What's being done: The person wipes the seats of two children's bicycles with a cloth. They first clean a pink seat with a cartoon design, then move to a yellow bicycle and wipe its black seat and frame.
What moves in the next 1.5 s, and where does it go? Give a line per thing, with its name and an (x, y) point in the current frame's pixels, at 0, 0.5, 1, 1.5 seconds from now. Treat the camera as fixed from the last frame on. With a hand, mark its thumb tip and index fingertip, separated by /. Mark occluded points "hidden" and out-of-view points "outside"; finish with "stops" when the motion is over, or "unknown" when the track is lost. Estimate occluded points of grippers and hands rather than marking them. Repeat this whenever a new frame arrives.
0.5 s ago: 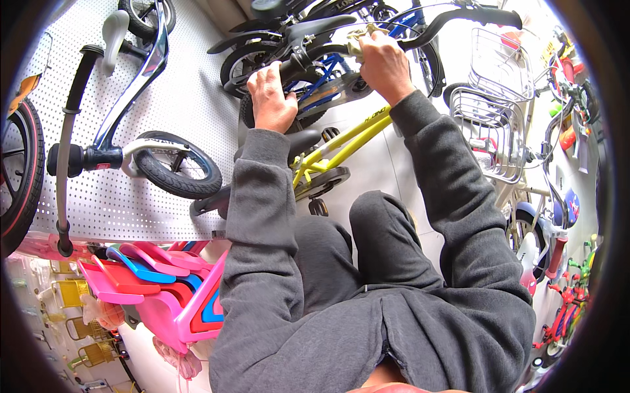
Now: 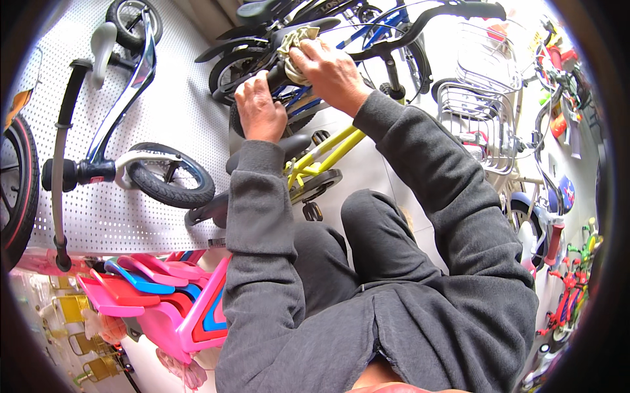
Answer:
beige cleaning cloth: (294, 51) (341, 41) (413, 17) (363, 34)
right hand: (310, 66)/(300, 50) (361, 59)/(350, 46) (423, 16)/(416, 7) (363, 27)/(358, 26)

